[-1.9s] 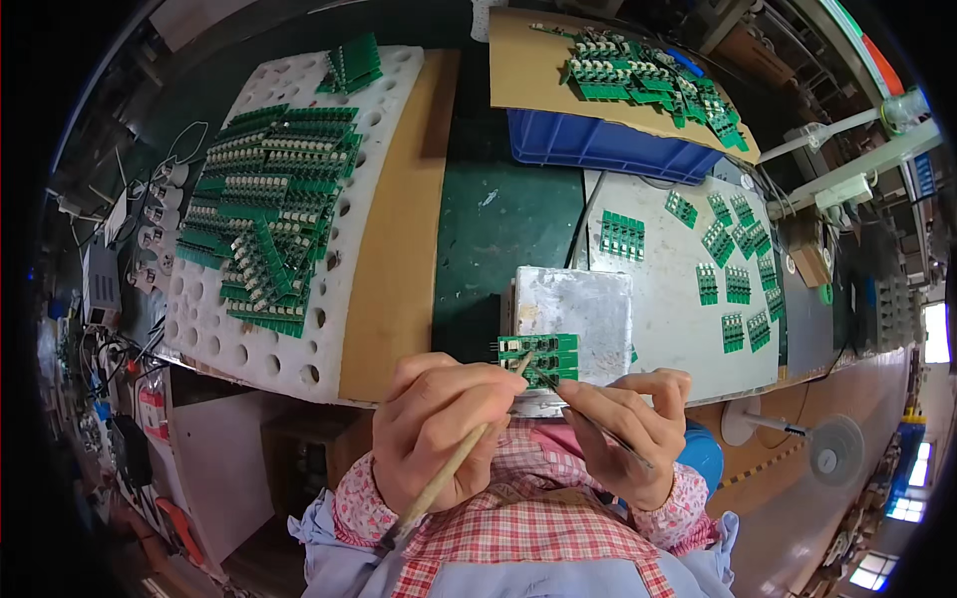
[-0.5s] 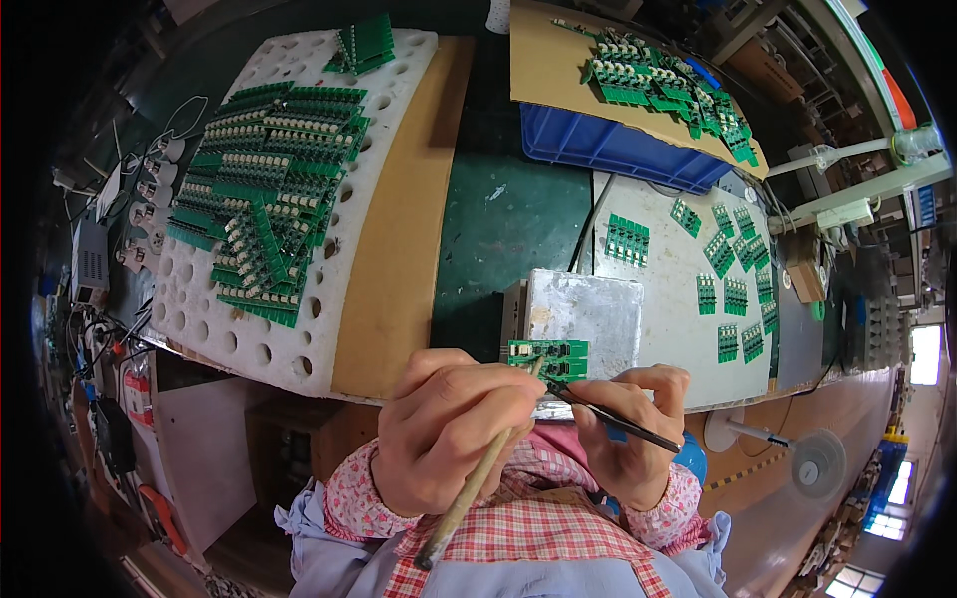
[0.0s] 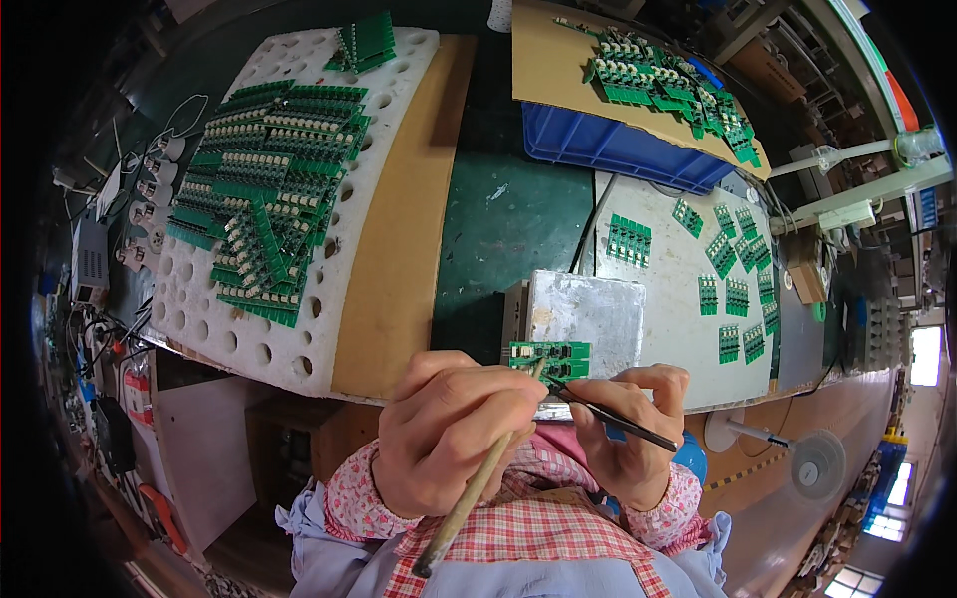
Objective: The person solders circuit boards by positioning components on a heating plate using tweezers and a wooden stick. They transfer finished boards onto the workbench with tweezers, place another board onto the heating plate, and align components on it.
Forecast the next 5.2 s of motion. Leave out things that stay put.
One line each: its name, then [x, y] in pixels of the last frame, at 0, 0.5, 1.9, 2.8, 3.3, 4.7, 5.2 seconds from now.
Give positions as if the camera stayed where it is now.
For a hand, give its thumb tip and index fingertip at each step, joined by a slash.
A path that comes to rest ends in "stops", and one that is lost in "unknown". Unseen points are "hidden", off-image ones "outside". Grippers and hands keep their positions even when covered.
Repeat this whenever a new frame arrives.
wooden stick: hidden hidden [483, 466] [480, 461] hidden [427, 512] [441, 506]
black metal tweezers: [609, 416] [614, 419] [620, 416] [616, 436] [599, 440] [601, 446] [639, 407]
right hand: [568, 406]/[580, 389] [569, 407]/[581, 390] [576, 404]/[589, 390] [583, 428]/[597, 405] [567, 435]/[581, 410] [569, 438]/[582, 415] [622, 407]/[648, 390]

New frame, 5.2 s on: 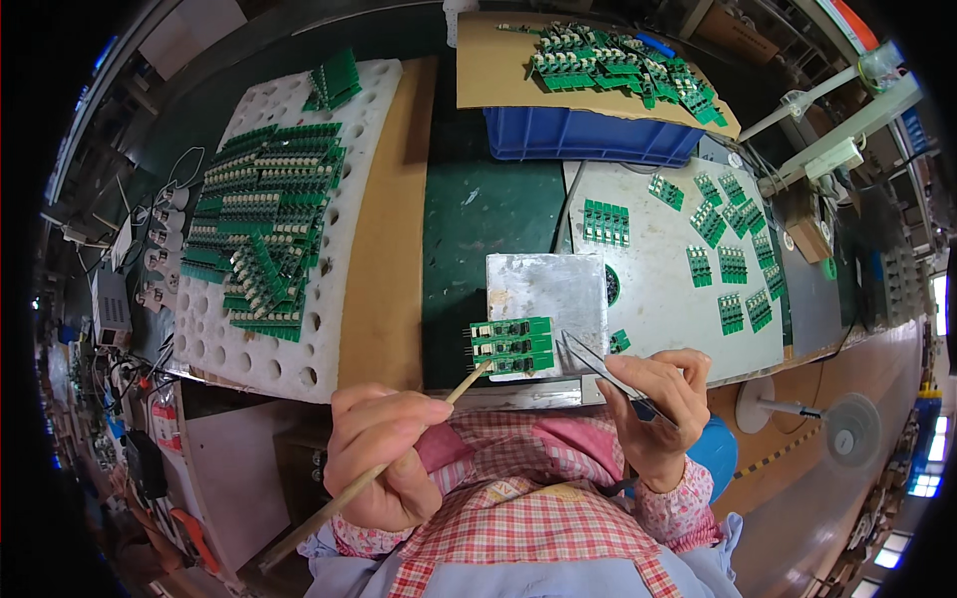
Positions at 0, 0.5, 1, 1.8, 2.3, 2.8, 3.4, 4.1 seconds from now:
wooden stick: [384, 462] [386, 467] [386, 469] [410, 451] [412, 456] [410, 463] [354, 469] [312, 450]
black metal tweezers: [616, 380] [636, 366] [600, 354] [600, 359] [600, 389] [600, 389] [599, 327] [604, 353]
left hand: [401, 450]/[405, 425] [409, 450]/[411, 429] [422, 439]/[418, 422] [441, 424]/[444, 403] [446, 427]/[443, 410] [446, 432]/[444, 417] [380, 449]/[374, 433] [329, 435]/[326, 416]
right hand: [602, 383]/[618, 359] [631, 379]/[641, 355] [609, 367]/[609, 344] [606, 372]/[608, 349] [606, 401]/[609, 380] [604, 400]/[608, 381] [614, 340]/[613, 319] [623, 369]/[619, 349]

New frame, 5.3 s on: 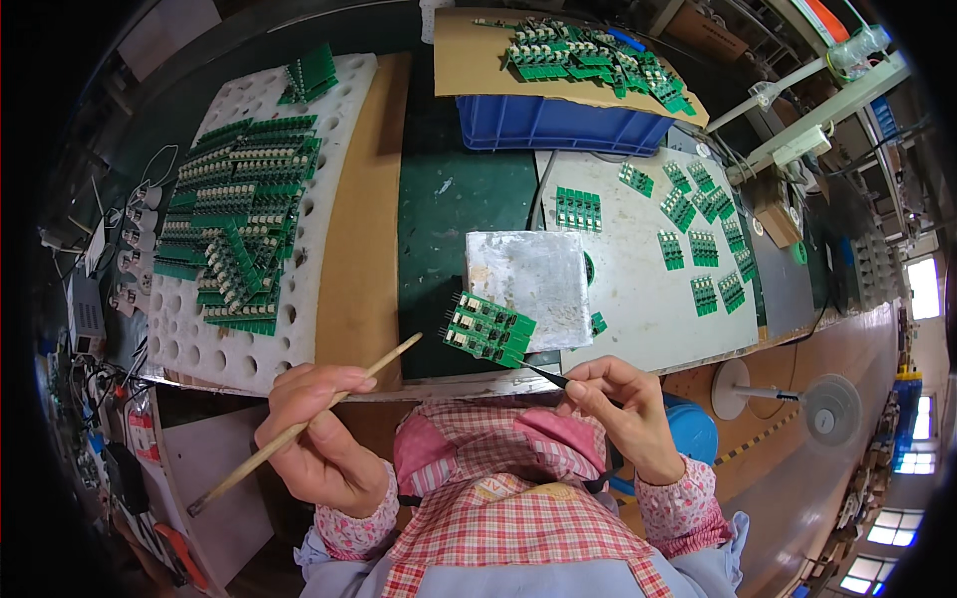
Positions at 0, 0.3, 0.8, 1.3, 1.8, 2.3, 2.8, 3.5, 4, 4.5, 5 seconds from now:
wooden stick: [304, 425] [309, 424] [335, 432] [317, 417] [302, 394] [315, 406] [277, 380] [283, 365] [286, 369] [292, 370] [297, 375]
black metal tweezers: [568, 386] [582, 389] [671, 345] [650, 275] [638, 266] [648, 284] [656, 253] [645, 249] [642, 252] stops
green three-strip circuit board: [489, 329] [504, 331] [644, 281] [643, 226] [638, 218] stops
left hand: [318, 412]/[315, 388] [320, 413]/[318, 392] [336, 429]/[341, 394] [308, 420]/[313, 382] [288, 403]/[296, 367] [277, 434]/[285, 394] [228, 412]/[230, 371] [228, 391]/[230, 351] [233, 393]/[231, 354] [241, 394]/[241, 356] [248, 403]/[253, 364]
right hand: [574, 390]/[566, 381] [586, 396]/[579, 386] [680, 353]/[668, 347] [656, 281]/[645, 280] [648, 264]/[637, 264] [656, 282]/[645, 281] [653, 257]/[659, 252] [644, 255]/[649, 246] [641, 256]/[646, 247] stops

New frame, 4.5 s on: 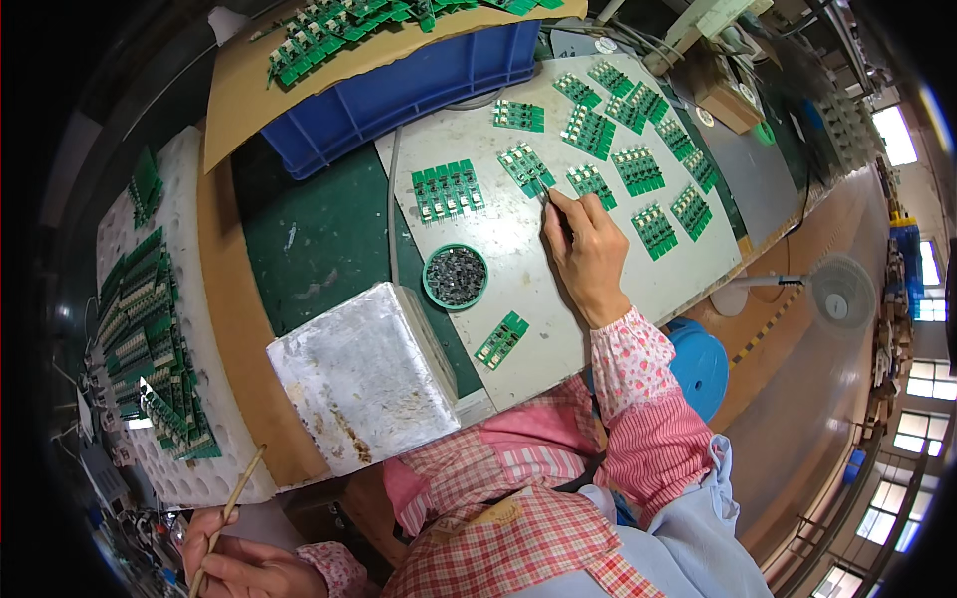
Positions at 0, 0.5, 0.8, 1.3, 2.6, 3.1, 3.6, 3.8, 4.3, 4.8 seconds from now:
wooden stick: [223, 520] [225, 527] [233, 556] hidden [518, 365] [510, 382] [362, 580] [302, 594] [279, 553] [286, 554]
black metal tweezers: [550, 205] [546, 208] [578, 224] [541, 321] [577, 384] [575, 391] [615, 465] [568, 492] [452, 458] [460, 463]
green two-strip circuit board: [502, 339] [502, 339] [502, 339] [499, 341] [529, 374] [533, 383] [549, 462] [473, 505] [342, 448] [340, 449]
left hand: [200, 560]/[185, 529] [206, 567]/[193, 536] [222, 576]/[209, 544] [449, 492]/[451, 481] [516, 391]/[494, 373] [521, 408]/[496, 383] [368, 577]/[384, 559] [314, 594]/[329, 576] [287, 562]/[299, 546] [288, 558]/[300, 543]
right hand: [552, 212]/[554, 197] [549, 218]/[551, 203] [576, 234]/[576, 225] [534, 339]/[517, 310] [584, 390]/[569, 382] [580, 392]/[560, 394] [616, 462]/[591, 461] [573, 496]/[543, 488] [454, 464]/[433, 446] [456, 467]/[434, 445]

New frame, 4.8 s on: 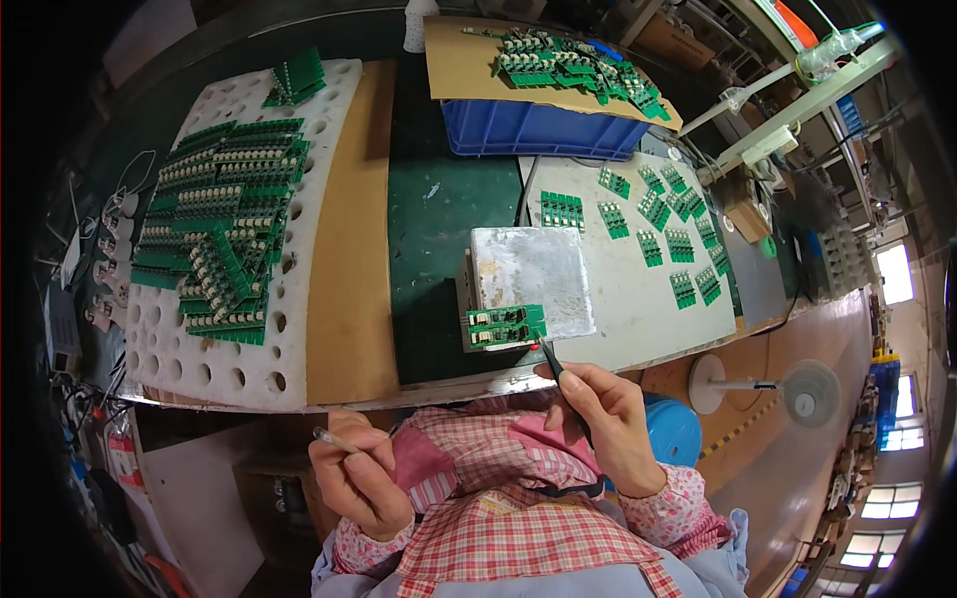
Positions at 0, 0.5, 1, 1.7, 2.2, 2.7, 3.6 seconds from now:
wooden stick: [347, 446] [328, 450] [175, 344] [418, 338] [435, 350] [437, 377] [462, 407]
black metal tweezers: [565, 381] [590, 398] [654, 384] [687, 359] [679, 357] [677, 337] [632, 327]
left hand: [353, 449]/[371, 437] [331, 455]/[348, 438] [148, 365]/[185, 311] [450, 339]/[451, 304] [463, 339]/[467, 315] [461, 354]/[466, 337] [497, 381]/[485, 355]
right hand: [569, 378]/[540, 368] [596, 390]/[565, 385] [669, 379]/[648, 355] [687, 360]/[661, 341] [680, 356]/[656, 344] [671, 342]/[656, 323] [585, 343]/[602, 311]

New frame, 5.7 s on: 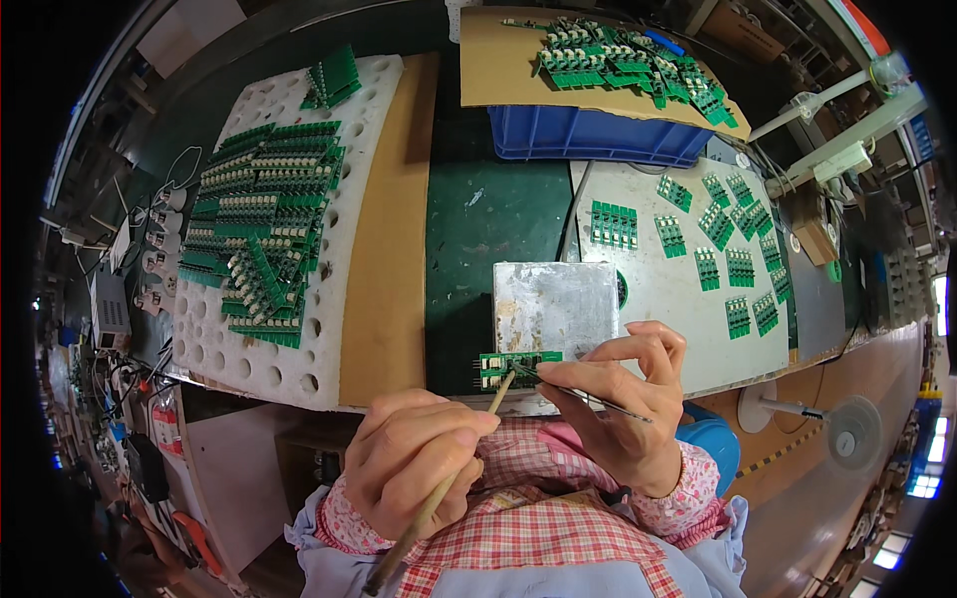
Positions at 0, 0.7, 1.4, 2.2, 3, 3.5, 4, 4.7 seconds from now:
black metal tweezers: [589, 396] [589, 397] [588, 398] [595, 405] [587, 421] [585, 428] [584, 426] [628, 417]

